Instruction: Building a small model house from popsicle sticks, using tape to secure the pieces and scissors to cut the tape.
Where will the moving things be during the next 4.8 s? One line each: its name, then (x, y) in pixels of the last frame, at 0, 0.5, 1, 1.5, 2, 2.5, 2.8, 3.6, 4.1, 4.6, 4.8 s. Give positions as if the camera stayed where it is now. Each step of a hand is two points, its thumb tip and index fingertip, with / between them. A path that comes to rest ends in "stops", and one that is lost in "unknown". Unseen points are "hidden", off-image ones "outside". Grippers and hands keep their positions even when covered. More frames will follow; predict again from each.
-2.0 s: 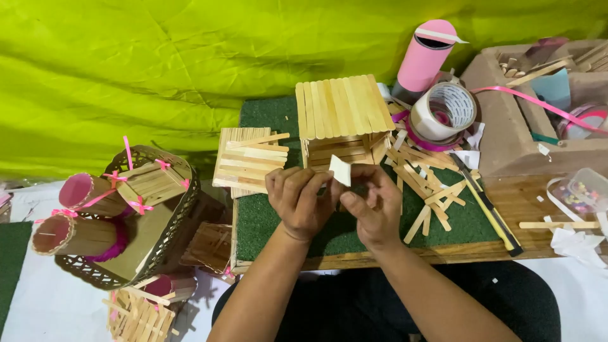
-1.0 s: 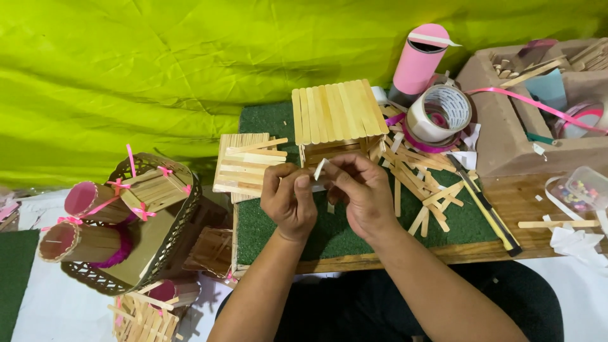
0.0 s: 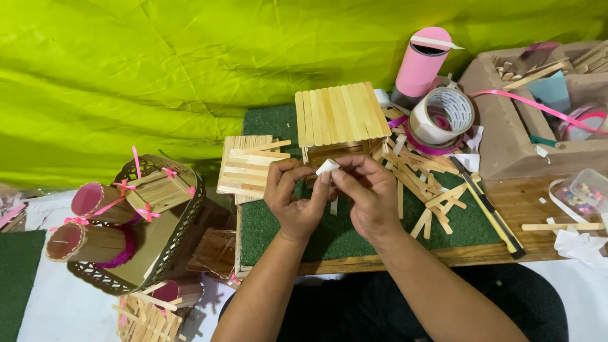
small piece of white tape: (328, 167) (327, 165) (328, 166) (322, 156) (318, 151) (316, 149) (313, 149) (320, 147) (323, 149) (313, 149) (312, 150)
left hand: (327, 172)/(316, 171) (324, 172)/(315, 171) (326, 172)/(317, 170) (304, 168)/(289, 148) (307, 155)/(294, 138) (299, 149)/(294, 134) (297, 148)/(296, 135) (301, 151)/(295, 134) (301, 147)/(296, 135) (298, 151)/(298, 136) (298, 152)/(298, 134)
right hand: (334, 173)/(335, 162) (335, 172)/(336, 161) (337, 169)/(337, 160) (331, 157)/(329, 152) (325, 147)/(327, 146) (326, 145)/(326, 143) (322, 145)/(323, 144) (328, 144)/(328, 143) (335, 147)/(330, 145) (329, 149)/(325, 146) (326, 148)/(323, 147)

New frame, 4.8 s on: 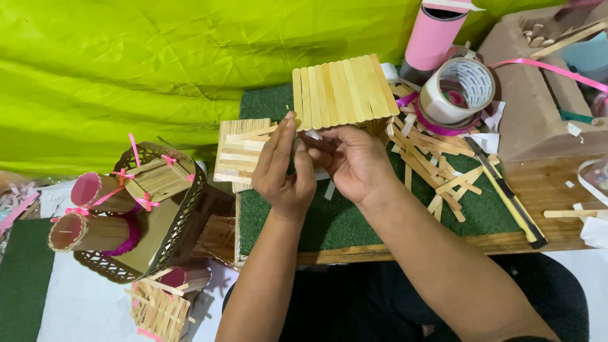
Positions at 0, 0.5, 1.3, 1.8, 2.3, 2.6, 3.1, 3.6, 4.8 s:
right hand: (329, 133)/(326, 131) (323, 133)/(321, 130) (320, 134)/(314, 132) (320, 134)/(315, 132) (316, 130)/(315, 124) (312, 131)/(314, 122) (321, 126)/(312, 122) (323, 124)/(315, 121) (324, 124)/(319, 117)

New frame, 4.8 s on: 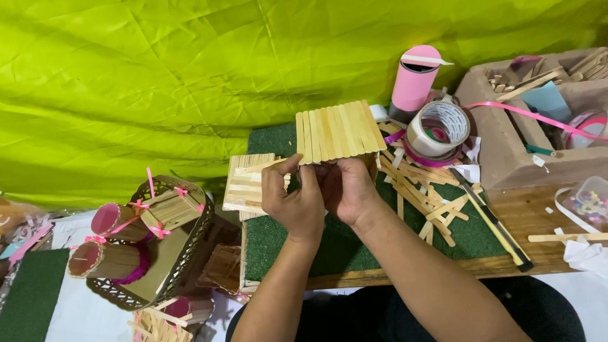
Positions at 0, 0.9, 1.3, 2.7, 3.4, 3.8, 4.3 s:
left hand: (298, 165)/(300, 157) (294, 167)/(297, 157) (297, 166)/(298, 157) (297, 167)/(298, 158) (298, 161)/(291, 154) (295, 165)/(287, 149) (297, 167)/(284, 150)
right hand: (320, 157)/(316, 152) (327, 154)/(316, 151) (315, 166)/(314, 153) (319, 165)/(317, 155) (316, 186)/(309, 178) (319, 189)/(306, 170) (321, 184)/(308, 170)

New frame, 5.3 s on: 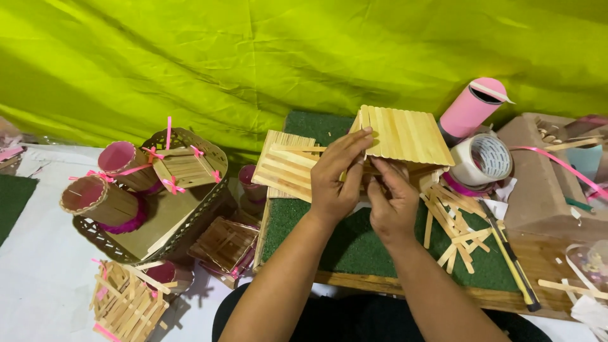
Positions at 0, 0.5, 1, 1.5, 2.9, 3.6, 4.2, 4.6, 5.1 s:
popsicle stick model house: (399, 152) (405, 153) (406, 153) (411, 154) (408, 153) (412, 153) (419, 153) stops
left hand: (359, 154)/(374, 138) (362, 153)/(377, 142) (364, 153)/(378, 141) (363, 155)/(377, 141) (365, 155)/(380, 139) (363, 164)/(381, 137) (368, 163)/(383, 135) stops
right hand: (370, 181)/(373, 160) (370, 181)/(367, 161) (371, 180)/(369, 160) (370, 181)/(371, 159) (372, 178)/(364, 159) (375, 178)/(366, 159) (382, 182)/(371, 161) stops

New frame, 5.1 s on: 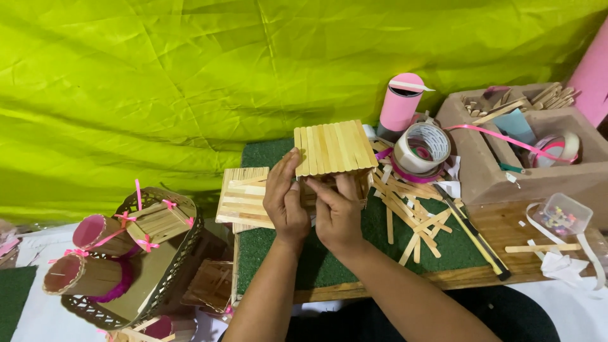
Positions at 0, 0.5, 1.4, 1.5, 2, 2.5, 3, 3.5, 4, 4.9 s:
left hand: (295, 182)/(299, 154) (291, 190)/(288, 157) (353, 200)/(351, 194) (356, 199)/(352, 194) (353, 195)/(353, 196) (352, 195)/(352, 193) (358, 239)/(333, 196) (324, 226)/(325, 201) (312, 211)/(314, 204) (302, 201)/(295, 182)
right hand: (319, 192)/(304, 181) (385, 213)/(365, 212) (396, 198)/(385, 193) (395, 198)/(383, 193) (392, 199)/(381, 195) (393, 200)/(379, 195) (391, 201)/(380, 196) (383, 204)/(375, 198) (386, 203)/(377, 200) (318, 193)/(311, 189)

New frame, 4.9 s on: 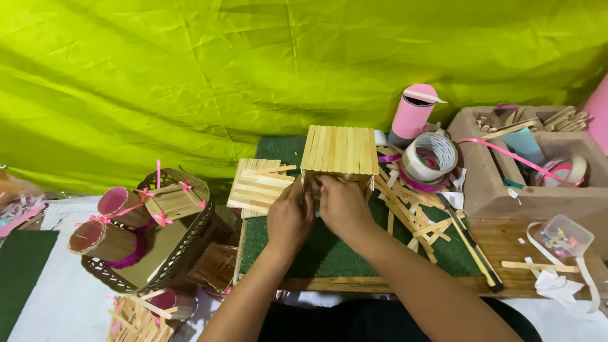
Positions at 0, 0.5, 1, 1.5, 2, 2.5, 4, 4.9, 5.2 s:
right hand: (324, 188)/(319, 184) (323, 181)/(333, 186) (319, 176)/(332, 178) (323, 181)/(332, 186) (320, 186)/(323, 190) (373, 209)/(354, 210) (369, 182)/(375, 204) (359, 180)/(374, 193) (365, 179)/(373, 198)

